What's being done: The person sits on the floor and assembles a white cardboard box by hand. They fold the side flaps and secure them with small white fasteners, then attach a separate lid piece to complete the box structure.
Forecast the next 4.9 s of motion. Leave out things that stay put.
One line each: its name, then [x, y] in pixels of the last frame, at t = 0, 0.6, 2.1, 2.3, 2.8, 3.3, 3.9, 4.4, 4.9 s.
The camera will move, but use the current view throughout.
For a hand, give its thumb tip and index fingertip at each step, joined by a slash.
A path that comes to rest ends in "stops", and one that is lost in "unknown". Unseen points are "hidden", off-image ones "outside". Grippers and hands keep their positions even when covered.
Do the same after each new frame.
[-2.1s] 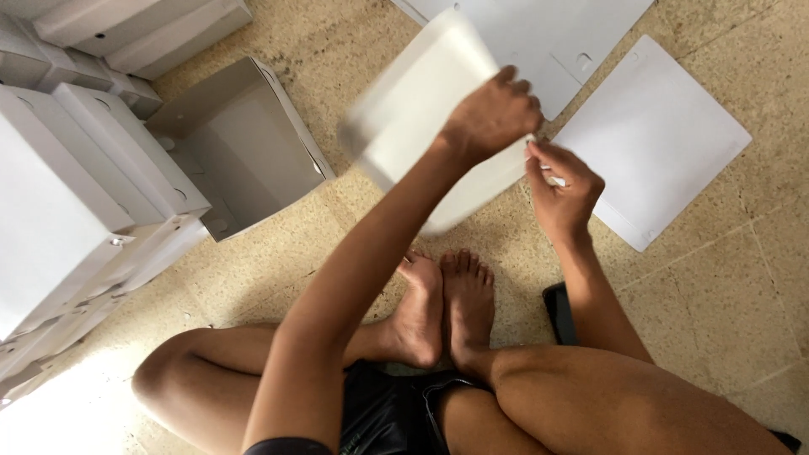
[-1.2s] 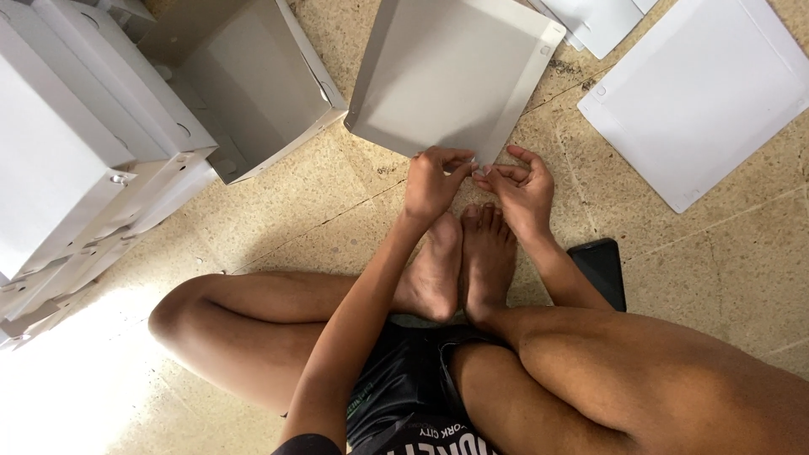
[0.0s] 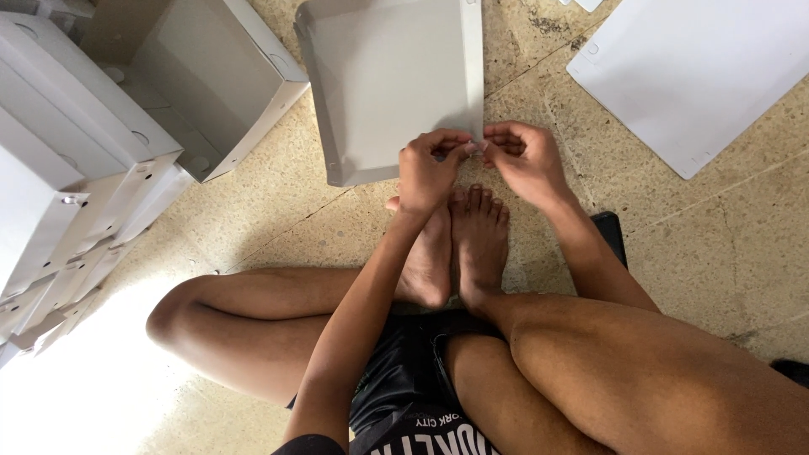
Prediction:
shallow white cardboard box lid: [392, 82] [388, 84] [398, 83] [399, 88] [397, 95] [392, 101] stops
left hand: [476, 144]/[470, 137] [461, 156]/[462, 143] [458, 166]/[461, 153] [458, 158]/[458, 144] [479, 14]/[491, 16] [466, 37]/[465, 25] [463, 34]/[467, 23] [470, 33]/[473, 27] [473, 38]/[475, 31]
right hand: [482, 146]/[481, 133] [465, 147]/[467, 136] [469, 95]/[482, 78] [478, 50]/[473, 46] [482, 57]/[489, 36] [480, 27]/[476, 35] [482, 34]/[480, 33] stops

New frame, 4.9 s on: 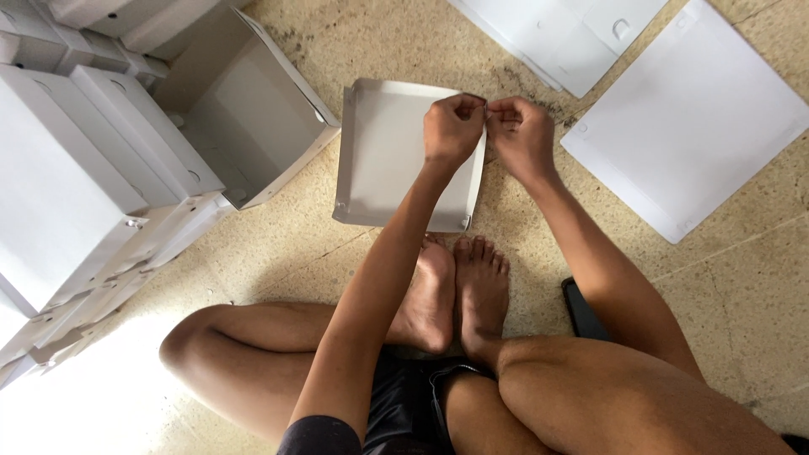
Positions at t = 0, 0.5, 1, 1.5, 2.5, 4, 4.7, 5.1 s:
shallow white cardboard box lid: [408, 154] [410, 140] [469, 136] [446, 104] [429, 109] [415, 114] [410, 117] [411, 120]
left hand: [482, 110]/[484, 105] [509, 126]/[519, 121] [532, 207]/[541, 202] [420, 211]/[429, 194] [491, 189]/[477, 182] [465, 184]/[468, 170] [466, 184]/[467, 174] [461, 184]/[467, 180]
right hand: [489, 112]/[491, 108] [501, 136]/[504, 122] [545, 169]/[547, 168] [529, 138]/[542, 119] [494, 173]/[499, 173] [472, 185]/[487, 159] [469, 195]/[471, 178] [470, 183]/[469, 176]

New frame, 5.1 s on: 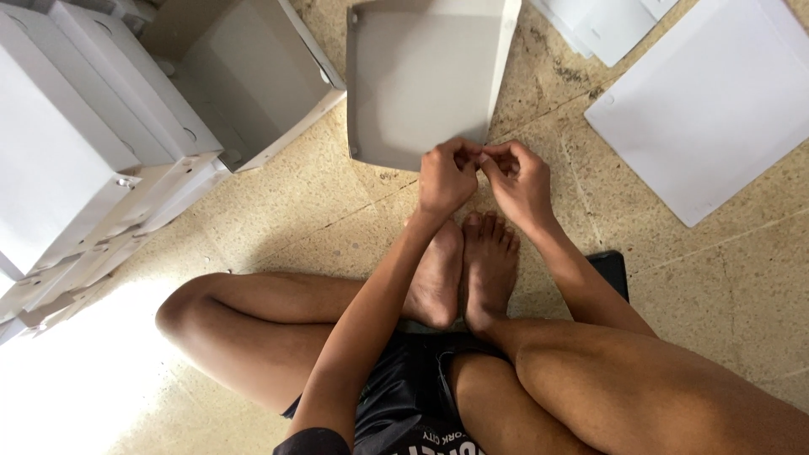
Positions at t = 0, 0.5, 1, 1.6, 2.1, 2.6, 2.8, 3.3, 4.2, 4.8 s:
shallow white cardboard box lid: [426, 83] [435, 122] [430, 132] [423, 130] [423, 133] [424, 132] [422, 132] [424, 134] [440, 126] [452, 125]
left hand: [476, 157]/[482, 152] [468, 74]/[506, 32] [513, 74]/[511, 63] [494, 48]/[495, 51] [479, 72]/[486, 62] [486, 73]/[487, 62] [482, 69]/[488, 64] [485, 78]/[492, 70] [404, 186]/[379, 154] [403, 202]/[390, 170]
right hand: [487, 155]/[486, 148] [515, 94]/[512, 83] [511, 79]/[511, 73] [496, 66]/[493, 68] [494, 64]/[493, 73] [496, 66]/[494, 71] [494, 68]/[493, 67] [488, 72]/[494, 63] [471, 171]/[499, 138] [503, 135]/[533, 114]

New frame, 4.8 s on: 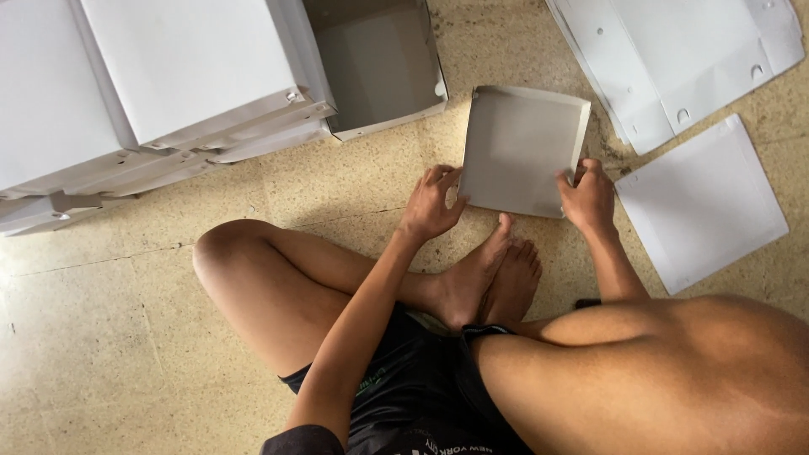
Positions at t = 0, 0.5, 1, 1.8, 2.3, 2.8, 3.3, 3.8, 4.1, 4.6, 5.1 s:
shallow white cardboard box lid: [523, 152] [614, 140] [657, 39] [511, 34] [469, 82] [470, 85] [468, 75] stops
deep white cardboard box base: [377, 66] [425, 87] [475, 96] [470, 102] [459, 155] [411, 146] [418, 143] [415, 141] [412, 143] [408, 145] [440, 150]
left hand: [465, 201]/[464, 171] [458, 167]/[486, 145] [449, 174]/[373, 109] [440, 157]/[400, 111] [427, 151]/[389, 108] [424, 145]/[398, 112] [407, 142]/[401, 111] [401, 137]/[399, 109] [398, 138]/[396, 98] [402, 139]/[388, 107] [413, 140]/[385, 106]
right hand: [558, 173]/[581, 165] [660, 176]/[658, 168] [741, 22]/[711, 70] [562, 37]/[553, 22] [521, 136]/[518, 74] [493, 193]/[515, 88] [512, 154]/[526, 97] [501, 167]/[520, 115] [493, 171]/[513, 118] [487, 169]/[504, 113] [495, 161]/[498, 108]

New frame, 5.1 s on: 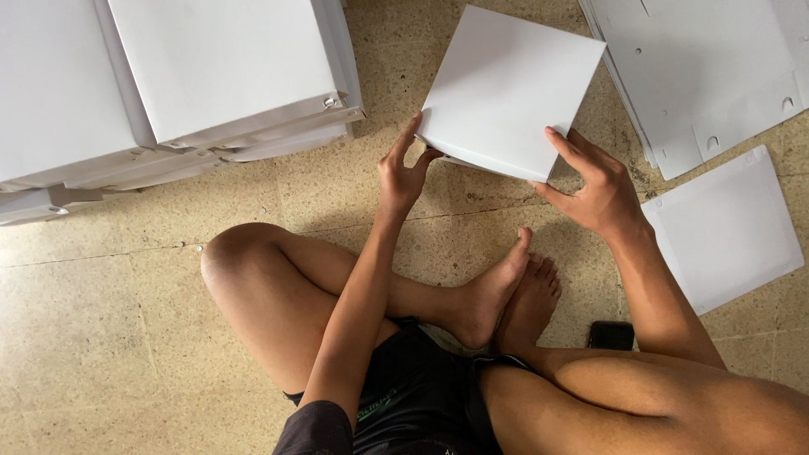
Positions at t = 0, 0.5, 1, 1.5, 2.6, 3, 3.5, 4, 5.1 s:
shallow white cardboard box lid: [508, 94] [508, 89] [513, 99] [523, 104] [525, 110] [525, 109] [527, 111] [529, 108] [529, 173]
deep white cardboard box base: [470, 166] [479, 165] [456, 162] [461, 159] [446, 160] [447, 160] hidden hidden [521, 222]
left hand: [443, 153]/[417, 116] [443, 150]/[389, 107] [445, 149]/[422, 113] [462, 155]/[447, 115] [439, 153]/[445, 128] [450, 159]/[448, 130] [441, 155]/[450, 139] [441, 157]/[452, 140] [519, 235]/[515, 192]
right hand: [535, 184]/[546, 130] [542, 180]/[549, 123] [533, 197]/[544, 147] [531, 197]/[547, 160] [514, 195]/[543, 139] [517, 189]/[531, 136] [519, 191]/[529, 142] [531, 189]/[537, 134] [561, 217]/[545, 163]

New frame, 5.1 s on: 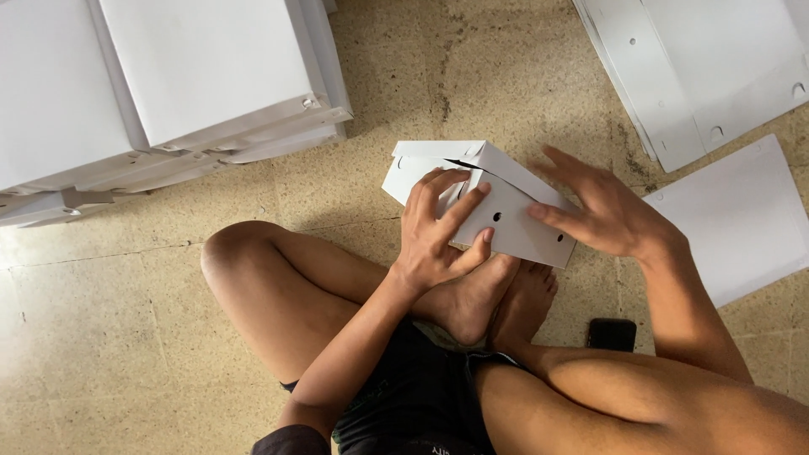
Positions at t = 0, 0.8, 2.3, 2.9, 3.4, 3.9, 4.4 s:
shallow white cardboard box lid: [499, 167] [453, 146] [484, 148] [476, 158] [482, 159] stops
deep white cardboard box base: [493, 215] [478, 207] [482, 194] [475, 197] [481, 197] stops
left hand: [489, 228]/[482, 185] [479, 219]/[469, 166] [393, 177]/[384, 90] [435, 172]/[385, 120] [412, 173]/[399, 110] [426, 166]/[400, 116] [416, 164]/[401, 115]
right hand: [531, 209]/[523, 156] [481, 165]/[464, 129] [530, 239]/[568, 157] [496, 233]/[538, 161] [501, 231]/[541, 166] [502, 230]/[545, 168] [506, 236]/[547, 171]

